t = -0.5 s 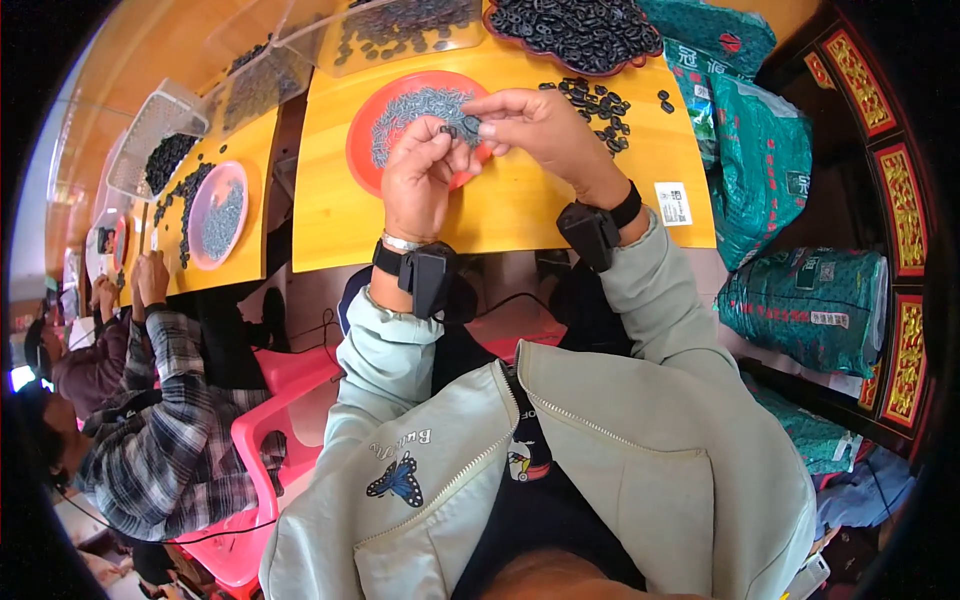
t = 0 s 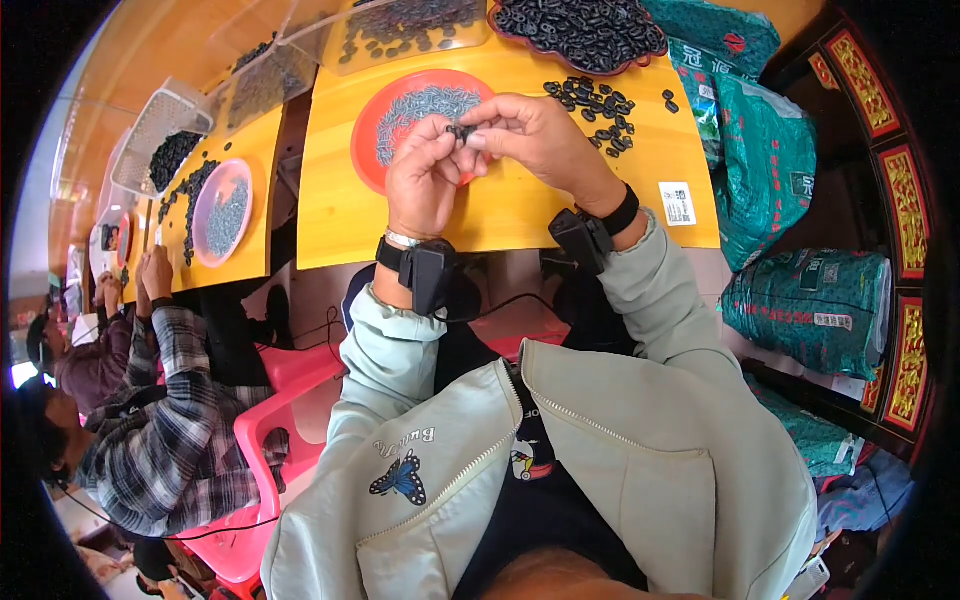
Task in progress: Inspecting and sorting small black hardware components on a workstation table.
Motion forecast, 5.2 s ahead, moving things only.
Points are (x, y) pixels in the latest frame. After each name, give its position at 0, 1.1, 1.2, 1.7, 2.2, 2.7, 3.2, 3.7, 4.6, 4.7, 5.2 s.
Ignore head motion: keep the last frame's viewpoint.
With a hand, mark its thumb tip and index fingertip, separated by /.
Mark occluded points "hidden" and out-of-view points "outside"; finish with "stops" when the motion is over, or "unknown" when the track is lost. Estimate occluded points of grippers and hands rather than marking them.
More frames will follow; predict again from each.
small black oval plastic piece: (466, 132) (470, 126) (471, 126) (469, 130) (469, 130) (490, 108) (477, 118) (476, 128) (482, 139) stops
left hand: (444, 135)/(454, 141) (440, 129)/(451, 138) (441, 130)/(452, 137) (442, 129)/(455, 138) (444, 130)/(455, 133) (465, 136)/(471, 141) (461, 135)/(468, 142) (466, 141)/(468, 141) (475, 148)/(470, 149) stops
right hand: (479, 139)/(459, 126) (483, 138)/(461, 119) (482, 138)/(460, 120) (478, 140)/(458, 122) (476, 141)/(458, 124) (508, 109)/(487, 101) (493, 120)/(473, 112) (486, 131)/(475, 121) (491, 140)/(489, 144) (493, 143)/(492, 149) (493, 148)/(494, 154)

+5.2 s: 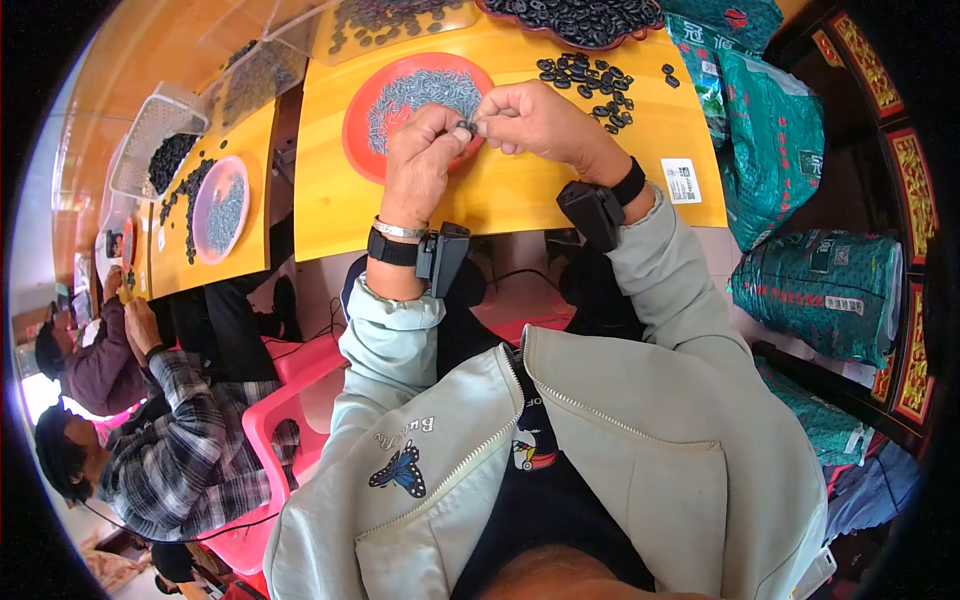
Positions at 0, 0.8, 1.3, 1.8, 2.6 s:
small black oval plastic piece: (473, 127) (452, 126) (452, 127) (447, 124) (472, 130)
small black plastic insert: hidden (439, 119) (441, 119) (433, 119) (462, 127)
left hand: (465, 136)/(460, 138) (433, 122)/(439, 123) (429, 121)/(437, 121) (423, 120)/(433, 120) (459, 137)/(461, 138)
right hand: (480, 131)/(482, 137) (472, 139)/(463, 127) (467, 134)/(468, 123) (470, 136)/(474, 130) (480, 130)/(477, 131)

